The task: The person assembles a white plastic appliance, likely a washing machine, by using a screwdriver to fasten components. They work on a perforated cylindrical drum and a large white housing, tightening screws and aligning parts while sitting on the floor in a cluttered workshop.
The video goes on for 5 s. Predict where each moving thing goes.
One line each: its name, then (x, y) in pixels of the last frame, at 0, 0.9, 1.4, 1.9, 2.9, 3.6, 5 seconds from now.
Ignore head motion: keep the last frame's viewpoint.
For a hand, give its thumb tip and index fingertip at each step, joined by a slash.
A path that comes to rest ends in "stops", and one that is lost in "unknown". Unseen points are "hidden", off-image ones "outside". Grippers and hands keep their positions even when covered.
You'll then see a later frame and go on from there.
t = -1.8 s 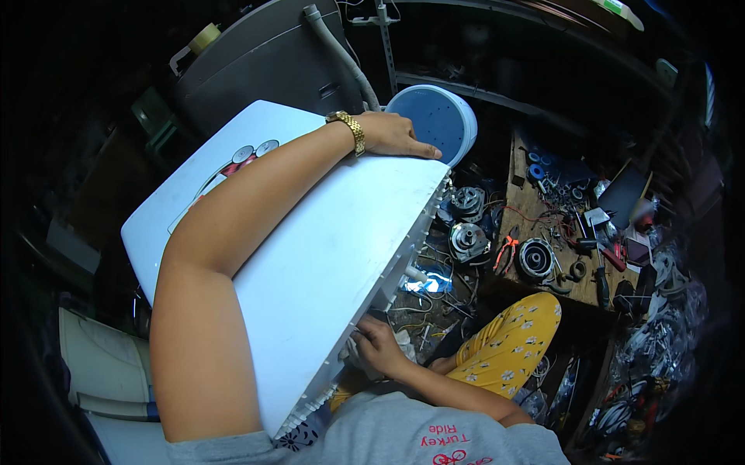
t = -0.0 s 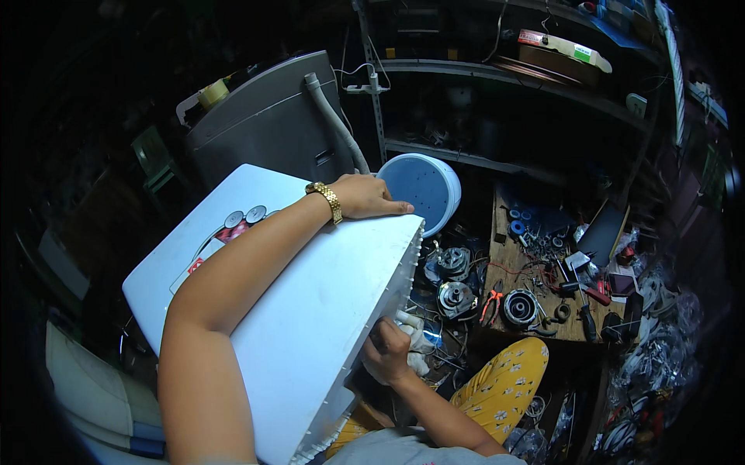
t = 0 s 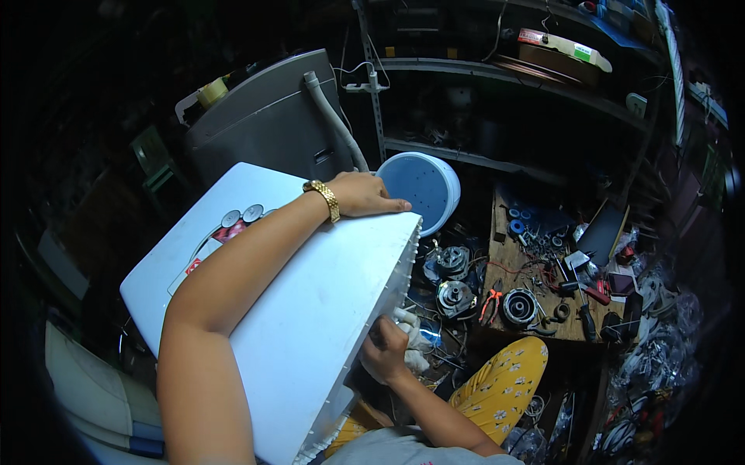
white plastic washer housing: (277, 308) (272, 316) (279, 306) (271, 314) (249, 324) (257, 294) (337, 277)
dirty off-white rag: (407, 337) (409, 331) (362, 362) (365, 361) (393, 364) (422, 364) (422, 364)
left hand: (410, 211)/(377, 209) (386, 195)/(356, 203) (384, 191)/(353, 201) (375, 190)/(347, 201) (314, 177)/(297, 189) (131, 244)/(126, 248) (276, 181)/(267, 177)
right hand: (364, 330)/(374, 336) (361, 338)/(369, 341) (349, 316)/(347, 316) (327, 350)/(332, 348) (406, 346)/(408, 329) (321, 304)/(323, 295) (360, 329)/(370, 314)

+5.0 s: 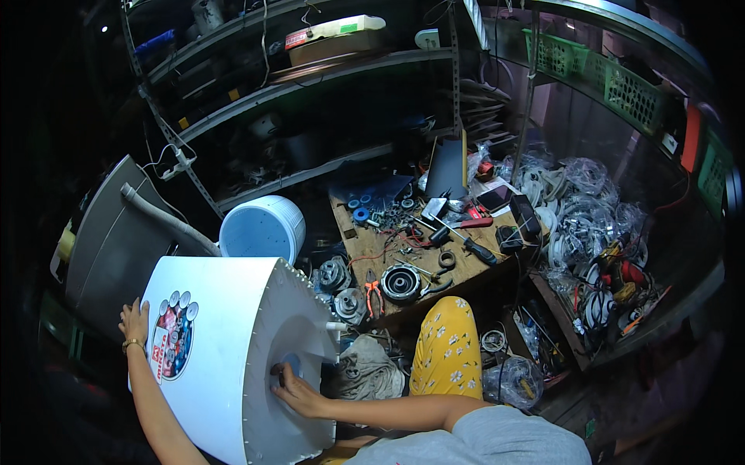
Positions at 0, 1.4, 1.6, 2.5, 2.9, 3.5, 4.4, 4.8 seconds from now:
white plastic washer housing: (233, 355) (227, 346) (225, 346) (223, 359) (219, 365) stops
red utility knife: (473, 222) (474, 212) (469, 214) hidden hidden (381, 313) stops
left hand: (143, 301)/(136, 301) (225, 281)/(211, 265) (227, 291)/(217, 265) (233, 268)/(238, 269) (236, 268)/(240, 270) (239, 267)/(241, 268) (245, 271)/(241, 268) (246, 271)/(241, 268)
right hand: (275, 387)/(275, 370) (468, 227)/(468, 221) (466, 233)/(465, 223) (414, 273)/(414, 267) (347, 338)/(348, 335) (342, 322)/(337, 320) stops

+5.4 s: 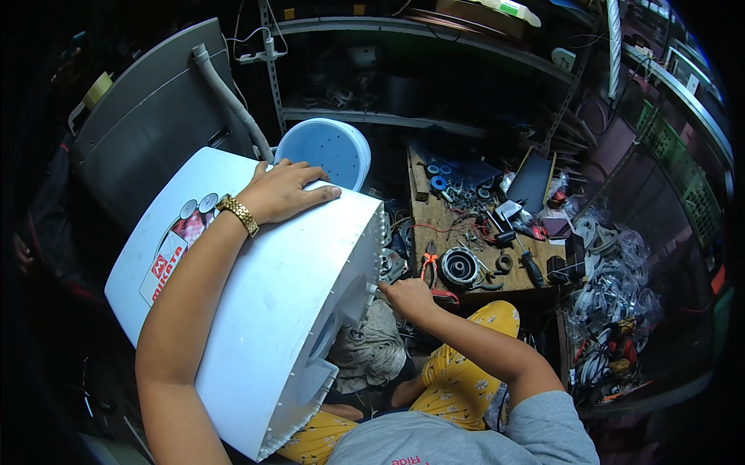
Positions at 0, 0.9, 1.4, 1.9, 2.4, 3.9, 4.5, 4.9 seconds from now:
white plastic washer housing: (250, 293) (276, 258) (267, 273) (243, 295) (243, 292) (238, 294) stops
dirty off-white rag: (368, 346) (368, 346) (368, 346) (368, 346) (368, 346) (358, 345) (360, 322) (356, 302)
red utility knife: (442, 295) (536, 284) (529, 281) stops
left hand: (337, 195)/(320, 186) (301, 192)/(291, 185) (299, 195)/(296, 177) (310, 193)/(297, 186) (311, 199)/(296, 190) (289, 199)/(279, 193) (290, 198)/(280, 193) (279, 194)/(270, 189)
right hand: (390, 293)/(387, 288) (517, 256)/(517, 247) (509, 374)/(509, 371) (409, 304)/(408, 291) (370, 286)/(367, 277) (382, 352)/(385, 348) (383, 297)/(381, 288) (347, 283)/(349, 271)

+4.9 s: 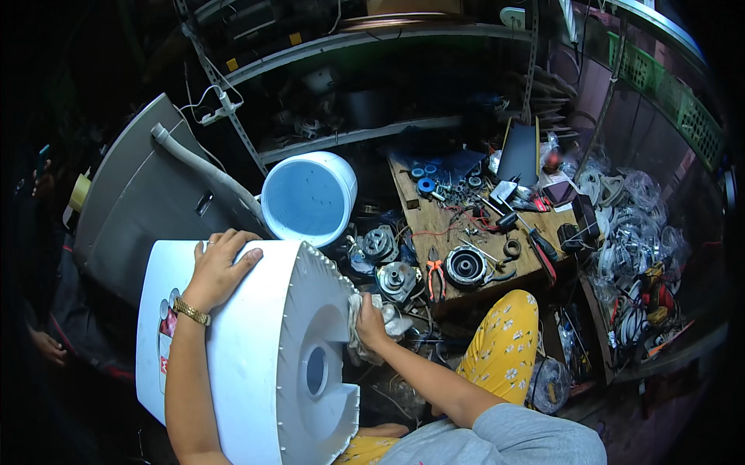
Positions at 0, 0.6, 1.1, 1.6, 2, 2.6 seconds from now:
dirty off-white rag: (372, 325) (381, 337) (389, 342) (397, 352) stops
right hand: (361, 308)/(361, 296) (369, 317)/(370, 306) (389, 332)/(388, 321) (364, 308)/(366, 307) (366, 307)/(365, 310) (370, 342)/(370, 348)

